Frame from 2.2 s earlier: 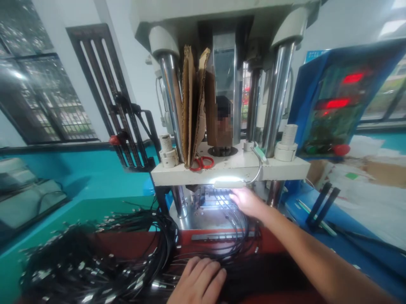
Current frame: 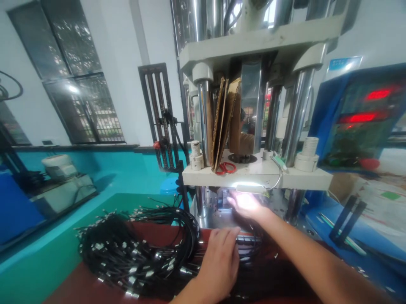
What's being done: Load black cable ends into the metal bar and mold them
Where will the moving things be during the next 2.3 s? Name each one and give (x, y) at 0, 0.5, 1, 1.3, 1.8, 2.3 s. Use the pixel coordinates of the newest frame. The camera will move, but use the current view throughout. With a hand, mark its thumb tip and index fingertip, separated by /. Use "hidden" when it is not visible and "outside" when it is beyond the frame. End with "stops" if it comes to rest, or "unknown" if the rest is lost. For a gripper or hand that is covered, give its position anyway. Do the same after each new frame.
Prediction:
left hand: (233, 248)/(242, 230) (229, 241)/(237, 227) (220, 238)/(229, 227) (200, 229)/(200, 218) (158, 250)/(155, 251) (162, 240)/(160, 236)

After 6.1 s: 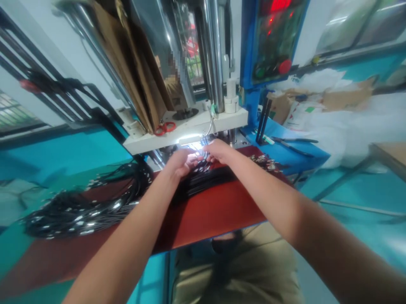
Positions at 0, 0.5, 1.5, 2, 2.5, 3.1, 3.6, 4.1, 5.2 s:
bunch of black cables: (202, 160) (186, 156) (192, 160) stops
bunch of black cables: hidden hidden (189, 179) (188, 180) (187, 179) (186, 179) (183, 178) (183, 179) (176, 171)
left hand: (195, 149)/(197, 149) (212, 201)/(225, 189) (181, 183)/(182, 185) (180, 186)/(180, 186) (177, 179)/(178, 183) (178, 187)/(177, 188) (170, 195)/(173, 187) (167, 198)/(168, 190) (154, 186)/(158, 177)
right hand: (201, 147)/(202, 149) (195, 145)/(197, 147) (197, 175)/(200, 178) (198, 179)/(197, 179) (197, 176)/(197, 177) (197, 175)/(198, 177) (200, 173)/(199, 173) (200, 174)/(199, 174) (197, 176)/(200, 177)

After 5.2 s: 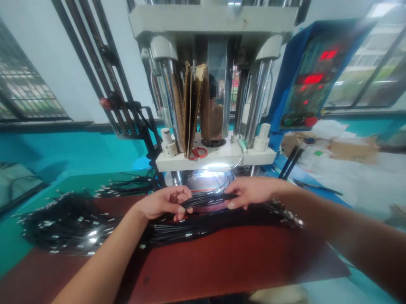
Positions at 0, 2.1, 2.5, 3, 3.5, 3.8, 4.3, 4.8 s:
bunch of black cables: (208, 199) (248, 238) (254, 249) (262, 250) (265, 257) (267, 258) stops
left hand: (185, 212)/(187, 201) (266, 236)/(262, 234) (264, 244)/(257, 240) (266, 233)/(261, 227) (259, 225)/(259, 222) (255, 219)/(254, 216) (265, 208)/(257, 201) (268, 216)/(264, 215)
right hand: (232, 210)/(231, 210) (277, 196)/(267, 184) (259, 204)/(250, 197) (259, 199)/(253, 190) (259, 194)/(255, 197) (260, 198)/(261, 198) (255, 197)/(258, 200) (260, 190)/(262, 196)

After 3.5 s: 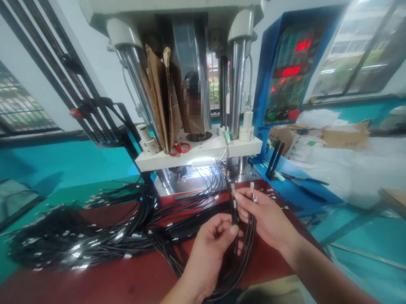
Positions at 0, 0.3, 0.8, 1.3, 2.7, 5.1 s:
bunch of black cables: (242, 258) (244, 258) (241, 261) (242, 261) (235, 250) (235, 266)
left hand: (238, 225)/(240, 222) (234, 220)/(235, 216) (240, 209)/(235, 202) (243, 216)/(242, 216) (232, 191)/(234, 203) (246, 242)/(239, 239)
right hand: (238, 194)/(236, 197) (238, 198)/(240, 198) (233, 198)/(236, 201) (237, 191)/(239, 196) (231, 174)/(229, 171) unknown

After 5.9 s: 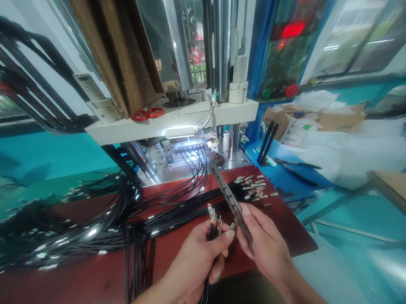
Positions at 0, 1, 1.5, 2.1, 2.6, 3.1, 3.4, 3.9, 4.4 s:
slotted metal bar: (232, 203) (226, 202) (223, 200) (231, 205) (229, 206) (226, 208) (226, 208) (233, 210) (232, 211)
bunch of black cables: (211, 262) (213, 265) (211, 273) (213, 266) (213, 269) (211, 271) (212, 271) (209, 264) (209, 268)
left hand: (232, 230)/(229, 235) (237, 236)/(237, 247) (237, 238)/(235, 247) (229, 233)/(227, 223) (237, 232)/(236, 235) (237, 235)/(232, 240) (236, 233)/(233, 235) (219, 220)/(222, 217) (224, 217)/(221, 225)
right hand: (244, 209)/(231, 209) (240, 215)/(230, 209) (237, 217)/(230, 210) (243, 214)/(233, 210) (242, 214)/(233, 209) (239, 218)/(230, 214) (238, 217)/(230, 213) (242, 213)/(235, 210) (240, 213)/(233, 213)

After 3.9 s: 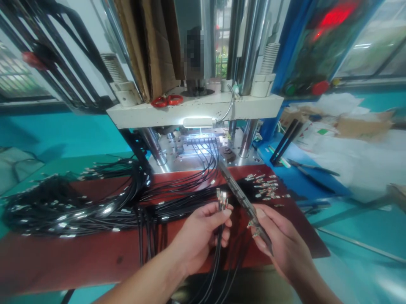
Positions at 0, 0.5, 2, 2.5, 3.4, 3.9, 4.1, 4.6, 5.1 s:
slotted metal bar: (245, 205) (244, 206) (246, 206) (241, 207) (238, 209) (242, 211) (242, 213) (241, 213) (238, 214)
bunch of black cables: (219, 253) (219, 257) (214, 254) (215, 263) (215, 264) (215, 263) (216, 263) (219, 264) (218, 266)
left hand: (231, 213)/(233, 210) (236, 211)/(232, 218) (224, 204)/(228, 206) (237, 212)/(234, 220) (238, 215)/(233, 223) (231, 213)/(229, 216) (223, 218)/(223, 206) (230, 218)/(227, 217) (232, 215)/(228, 220)
right hand: (255, 209)/(245, 206) (253, 209)/(243, 208) (260, 212)/(248, 208) (252, 211)/(243, 208) (251, 214)/(239, 210) (254, 215)/(244, 211) (257, 219)/(246, 214) (256, 217)/(244, 213) (255, 218)/(241, 216)

